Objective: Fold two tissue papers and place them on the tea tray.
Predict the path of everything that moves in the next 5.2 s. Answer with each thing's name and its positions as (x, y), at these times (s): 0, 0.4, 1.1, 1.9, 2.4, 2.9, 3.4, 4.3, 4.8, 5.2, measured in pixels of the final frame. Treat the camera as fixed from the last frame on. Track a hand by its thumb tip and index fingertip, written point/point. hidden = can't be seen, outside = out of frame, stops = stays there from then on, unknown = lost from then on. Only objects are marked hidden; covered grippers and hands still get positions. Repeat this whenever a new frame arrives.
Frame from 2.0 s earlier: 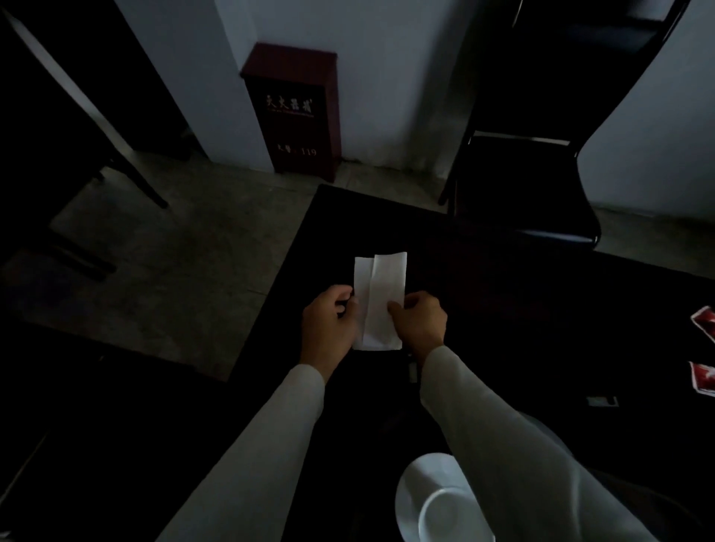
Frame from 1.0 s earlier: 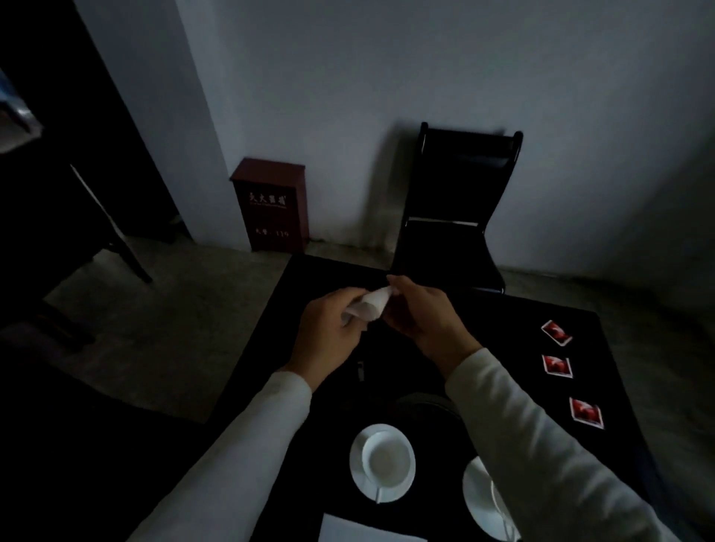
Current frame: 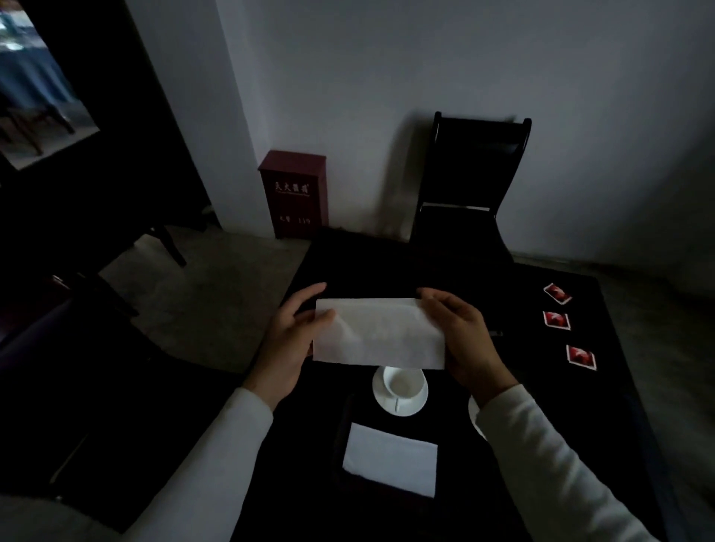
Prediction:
white tissue paper: (379, 332) (377, 385) (386, 412) (360, 419) (402, 425) (408, 442) (393, 455) (393, 451) (395, 461) (394, 460)
left hand: (333, 312)/(327, 284) (333, 352)/(332, 336) (341, 398)/(343, 395) (361, 402)/(364, 397) (349, 384)/(348, 371) (370, 419)/(362, 397) (366, 443)/(372, 424) (359, 440)/(368, 419) (355, 451)/(361, 437) (354, 446)/(359, 433)
right hand: (425, 297)/(416, 294) (430, 367)/(427, 349) (436, 407)/(433, 404) (368, 416)/(368, 411) (433, 408)/(425, 408) (448, 427)/(440, 428) (439, 458)/(437, 453) (425, 448)/(420, 450) (433, 459)/(437, 460) (428, 461)/(433, 464)

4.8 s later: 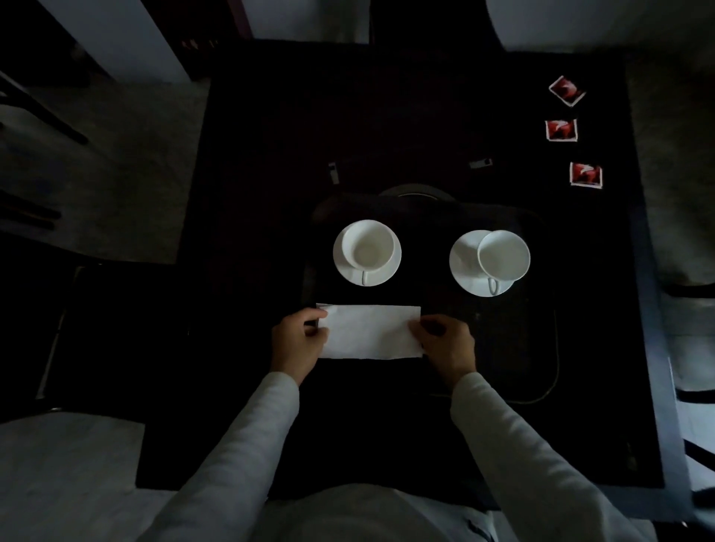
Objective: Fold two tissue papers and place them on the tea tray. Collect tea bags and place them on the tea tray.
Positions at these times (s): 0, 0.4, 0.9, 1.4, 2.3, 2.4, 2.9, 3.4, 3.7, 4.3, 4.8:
red tea bag packet: (585, 174) (585, 174) (585, 174) (585, 174) (588, 172) (584, 167) (579, 161) (552, 162) (549, 160) (549, 159) hidden
red tea bag packet: (562, 130) (562, 130) (562, 130) (562, 130) (562, 130) (562, 130) (562, 130) (562, 130) (561, 130) (579, 122) (547, 160)
left hand: (323, 333)/(328, 316) (320, 329)/(325, 314) (311, 321)/(313, 312) (454, 206)/(464, 197) (568, 167)/(567, 160) (560, 161)/(558, 156) (558, 153)/(559, 153) (555, 154)/(563, 151) (553, 151)/(554, 151) (549, 146)/(555, 146) (555, 150)/(558, 147)
right hand: (411, 323)/(415, 322) (405, 326)/(412, 326) (426, 334)/(426, 334) (569, 255)/(564, 258) (588, 171)/(607, 180) (586, 169)/(603, 173) (586, 155)/(584, 147) (558, 150)/(562, 147) (564, 128)/(586, 129) (584, 125)/(587, 115) (558, 154)/(562, 144)

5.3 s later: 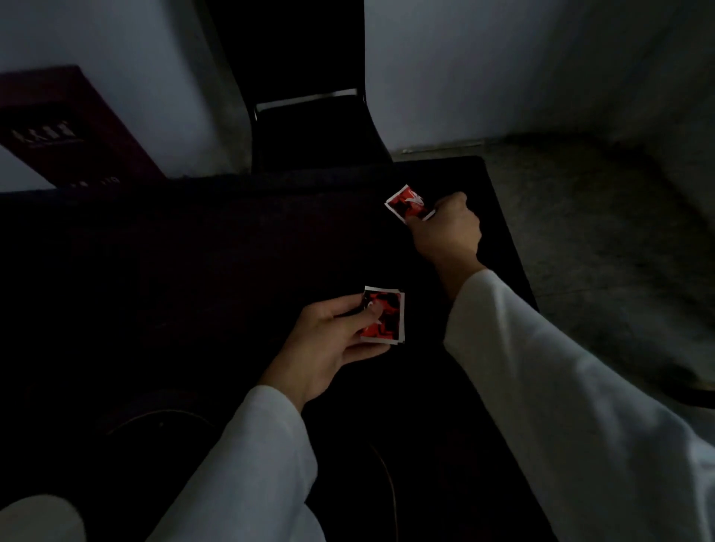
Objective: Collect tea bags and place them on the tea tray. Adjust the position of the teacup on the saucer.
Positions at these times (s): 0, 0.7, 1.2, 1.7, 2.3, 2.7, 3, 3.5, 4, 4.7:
red tea bag packet: (409, 206) (375, 331) hidden hidden hidden outside outside outside outside outside
left hand: (380, 306)/(386, 300) (347, 313)/(377, 317) unknown
right hand: (412, 214)/(443, 207) (395, 310)/(400, 298) unknown

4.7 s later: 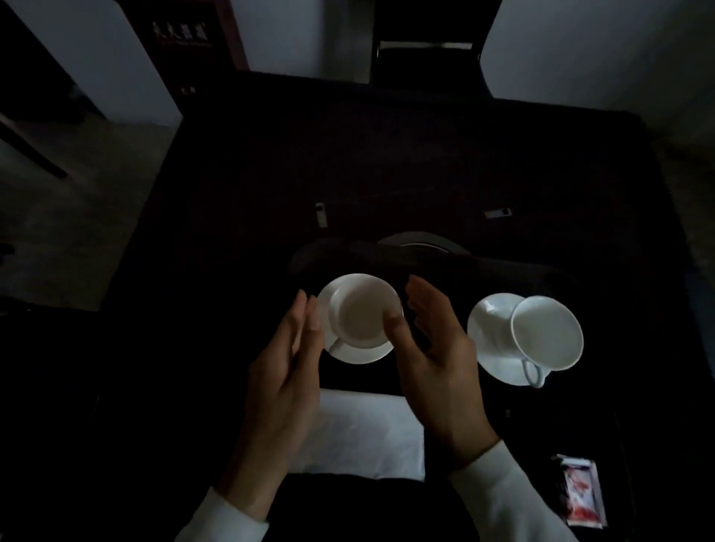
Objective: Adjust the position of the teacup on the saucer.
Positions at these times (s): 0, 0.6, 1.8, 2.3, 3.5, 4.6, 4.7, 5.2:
white teacup: (546, 333) (546, 333) (546, 333) (546, 333) (546, 333) (529, 324) (540, 326) (541, 322)
left hand: (311, 324)/(305, 281) (331, 327)/(315, 278) (356, 365)/(332, 356) (357, 356)/(330, 343) (489, 278)/(507, 266) (571, 246)/(553, 279) (571, 252)/(553, 288) (562, 244)/(543, 272)
right hand: (392, 311)/(408, 275) (402, 299)/(403, 275) (407, 313)/(405, 291) (394, 346)/(401, 313) (513, 373)/(539, 337) (546, 435)/(576, 374) (543, 415)/(571, 358) (552, 402)/(602, 350)

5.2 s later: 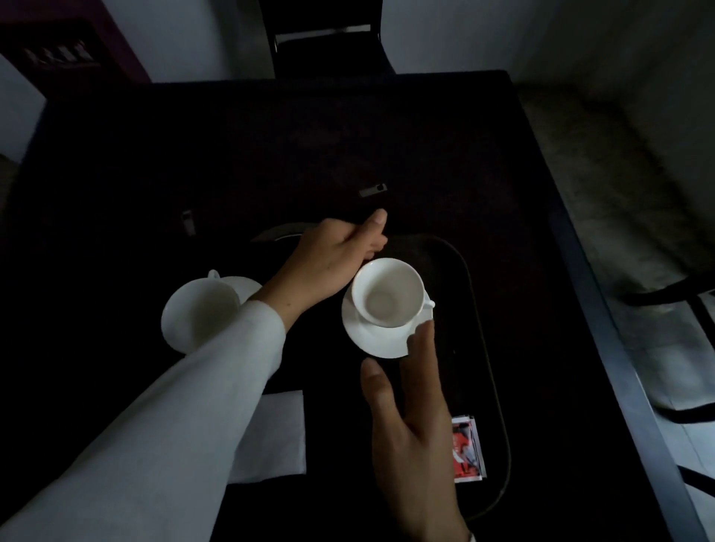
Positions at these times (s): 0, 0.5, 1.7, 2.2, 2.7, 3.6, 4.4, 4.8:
left hand: (384, 211)/(391, 242) (362, 231)/(385, 261) (348, 277)/(373, 267) (348, 282)/(362, 267) (254, 408)/(263, 382) (183, 510)/(197, 431) (173, 488)/(187, 420) (170, 494)/(188, 418)
right hand: (367, 374)/(425, 311) (371, 347)/(423, 292) (413, 329)/(460, 278) (420, 334)/(456, 280) (390, 417)/(396, 442) (71, 507)/(147, 408) (177, 482)/(240, 397) (158, 499)/(214, 404)

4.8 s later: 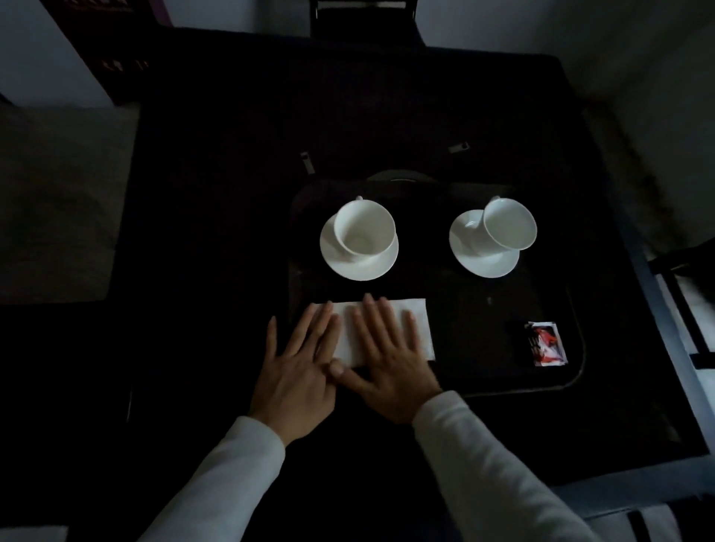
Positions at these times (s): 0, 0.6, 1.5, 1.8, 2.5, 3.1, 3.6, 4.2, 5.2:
red tea bag packet: (545, 344) (545, 344) (524, 347) (521, 348) (536, 355) (557, 344) (569, 344) (542, 342) (527, 352)
left hand: (333, 370)/(333, 318) (337, 357)/(334, 311) (541, 355)/(523, 336) (534, 355)/(520, 337) (573, 338)/(574, 341) (586, 328)/(582, 331) (614, 329)/(580, 315) (550, 334)/(547, 333) (548, 352)/(542, 348)
right hand: (335, 367)/(357, 306) (378, 359)/(397, 302) (551, 371)/(533, 325) (544, 368)/(528, 316) (551, 368)/(543, 317) (622, 394)/(604, 307) (662, 395)/(633, 323) (585, 376)/(569, 323) (550, 375)/(536, 332)

